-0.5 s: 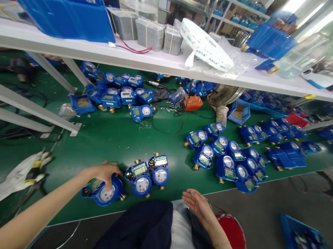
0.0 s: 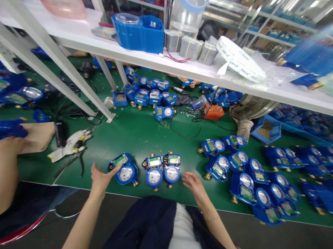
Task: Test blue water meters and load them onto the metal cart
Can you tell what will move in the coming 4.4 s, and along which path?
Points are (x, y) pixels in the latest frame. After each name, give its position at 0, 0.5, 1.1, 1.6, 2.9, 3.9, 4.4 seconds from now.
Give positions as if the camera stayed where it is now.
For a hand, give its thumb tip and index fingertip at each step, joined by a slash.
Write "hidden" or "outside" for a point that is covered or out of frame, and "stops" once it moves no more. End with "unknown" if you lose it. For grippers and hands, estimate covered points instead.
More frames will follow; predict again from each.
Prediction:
blue water meter: (124, 169) (132, 172) stops
right hand: (186, 174)/(185, 173) (175, 173)/(179, 161) (167, 157)/(165, 154) (157, 157)/(158, 156) stops

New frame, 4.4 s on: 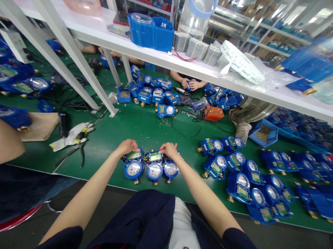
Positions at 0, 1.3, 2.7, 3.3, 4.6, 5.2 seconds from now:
left hand: (140, 151)/(136, 148) (124, 151)/(119, 150) (131, 166)/(125, 168) stops
right hand: (159, 151)/(159, 150) (180, 146)/(178, 145) (178, 153)/(177, 150) stops

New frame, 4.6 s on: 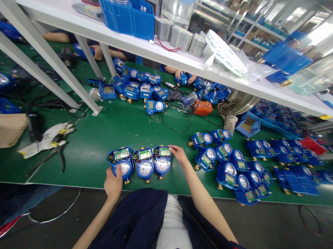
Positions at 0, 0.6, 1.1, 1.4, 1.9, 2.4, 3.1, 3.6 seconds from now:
blue water meter: (122, 164) (122, 164) (116, 170) (129, 227) outside outside outside outside
blue water meter: (162, 160) (162, 160) (163, 161) (163, 159) (168, 227) outside outside outside
left hand: (119, 166)/(114, 168) (119, 166)/(114, 167) (114, 172)/(116, 170) (126, 231)/(127, 222) outside outside outside outside
right hand: (169, 148)/(168, 146) (170, 149)/(169, 145) (163, 159)/(163, 157) (163, 159)/(161, 156) unknown

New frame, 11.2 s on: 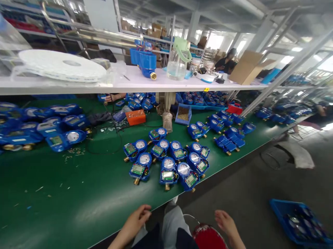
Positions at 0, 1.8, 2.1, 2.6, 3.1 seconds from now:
blue water meter: (199, 149) (179, 136) stops
left hand: (150, 212)/(152, 209) (206, 181)/(206, 182) (206, 178)/(207, 178) (208, 181)/(209, 182) (207, 188)/(205, 188)
right hand: (218, 208)/(215, 212) (179, 130)/(180, 135) (188, 133)/(186, 135) (200, 124)/(198, 124) (193, 132)/(190, 127)

